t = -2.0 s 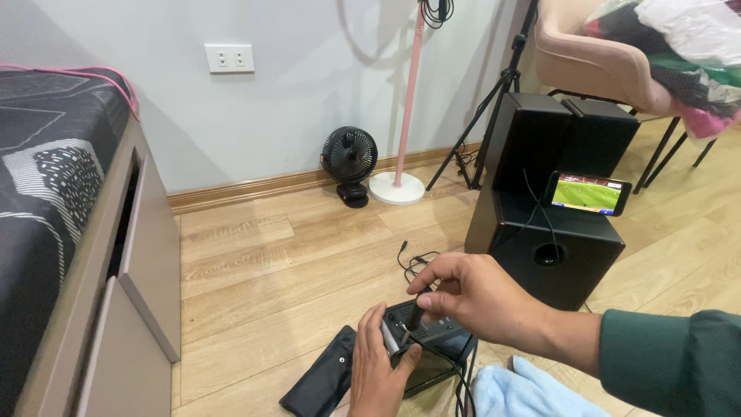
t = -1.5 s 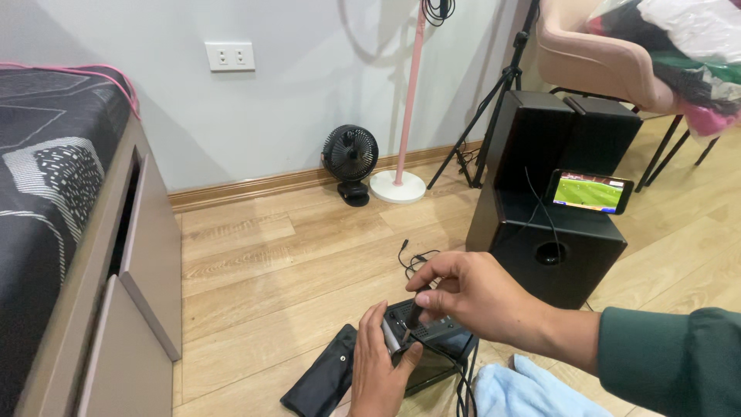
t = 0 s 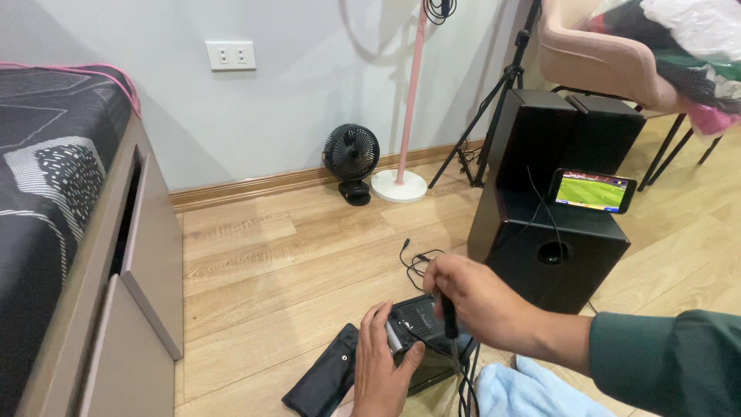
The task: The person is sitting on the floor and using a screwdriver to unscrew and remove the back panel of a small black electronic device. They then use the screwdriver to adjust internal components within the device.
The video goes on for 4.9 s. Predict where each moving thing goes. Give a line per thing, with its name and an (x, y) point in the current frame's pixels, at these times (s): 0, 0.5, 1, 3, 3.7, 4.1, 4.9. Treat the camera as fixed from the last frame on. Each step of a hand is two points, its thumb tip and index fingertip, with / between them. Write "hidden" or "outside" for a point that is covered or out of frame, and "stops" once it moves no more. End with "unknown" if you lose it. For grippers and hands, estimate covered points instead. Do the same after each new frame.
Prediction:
black-handled screwdriver: (450, 326) hidden hidden hidden (435, 275) (399, 281) (399, 282)
right hand: (452, 291)/(431, 295) (414, 346)/(421, 347) (413, 339)/(418, 346) unknown

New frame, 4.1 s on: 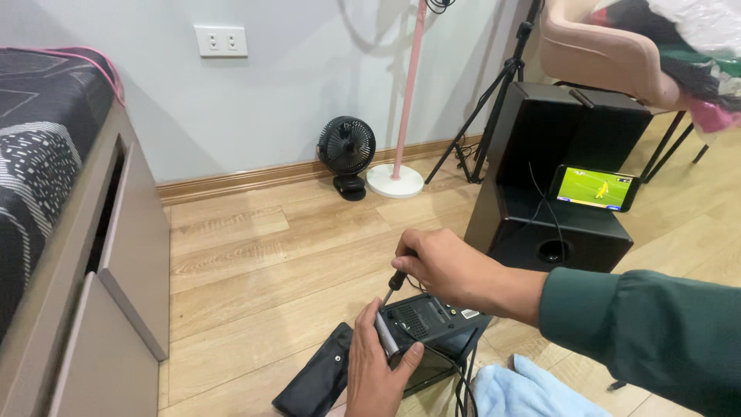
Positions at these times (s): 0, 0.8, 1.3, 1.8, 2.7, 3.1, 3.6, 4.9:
right hand: (396, 262)/(405, 266) (396, 265)/(404, 270) (395, 267)/(404, 272) (390, 290)/(397, 290) (396, 286)/(406, 267) (395, 275)/(395, 273) (391, 270)/(410, 267) (394, 281)/(397, 274)

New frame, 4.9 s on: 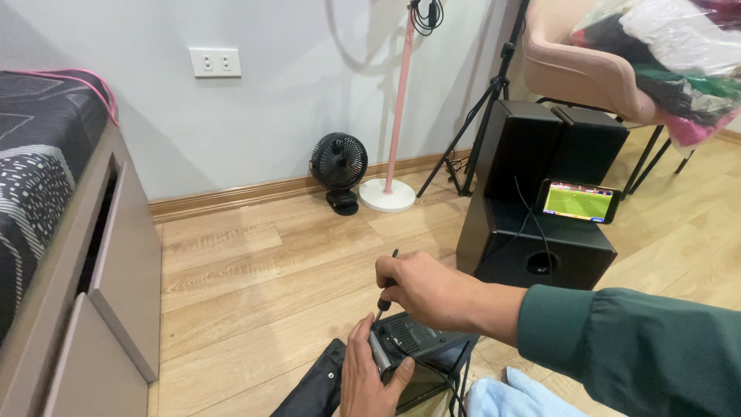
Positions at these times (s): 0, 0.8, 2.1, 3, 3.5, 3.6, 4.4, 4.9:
right hand: (386, 295)/(389, 288) (377, 289)/(385, 290) (371, 274)/(383, 278) (381, 273)/(382, 269) (376, 271)/(383, 277) (376, 273)/(382, 280) (383, 279)/(393, 283) (386, 280)/(392, 280)

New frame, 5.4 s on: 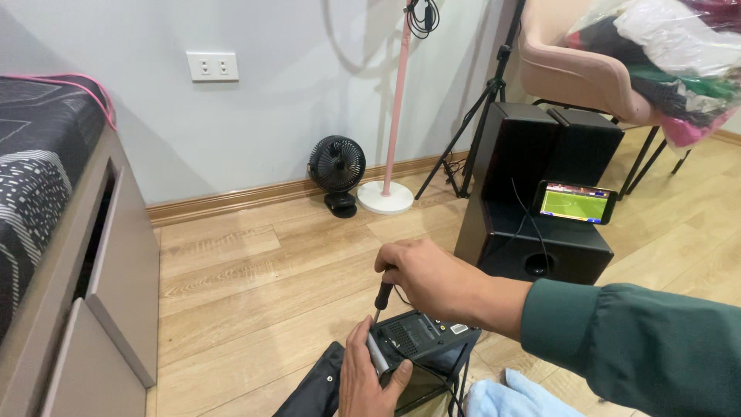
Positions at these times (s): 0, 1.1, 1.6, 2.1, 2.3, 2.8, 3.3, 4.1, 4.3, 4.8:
right hand: (385, 274)/(382, 271) (379, 292)/(379, 272) (380, 280)/(381, 274) (381, 274)/(380, 268) (379, 274)/(376, 269) (379, 273)/(378, 273) (375, 281)/(379, 272) (377, 274)/(383, 277) (384, 274)/(385, 270) (378, 274)/(380, 275)

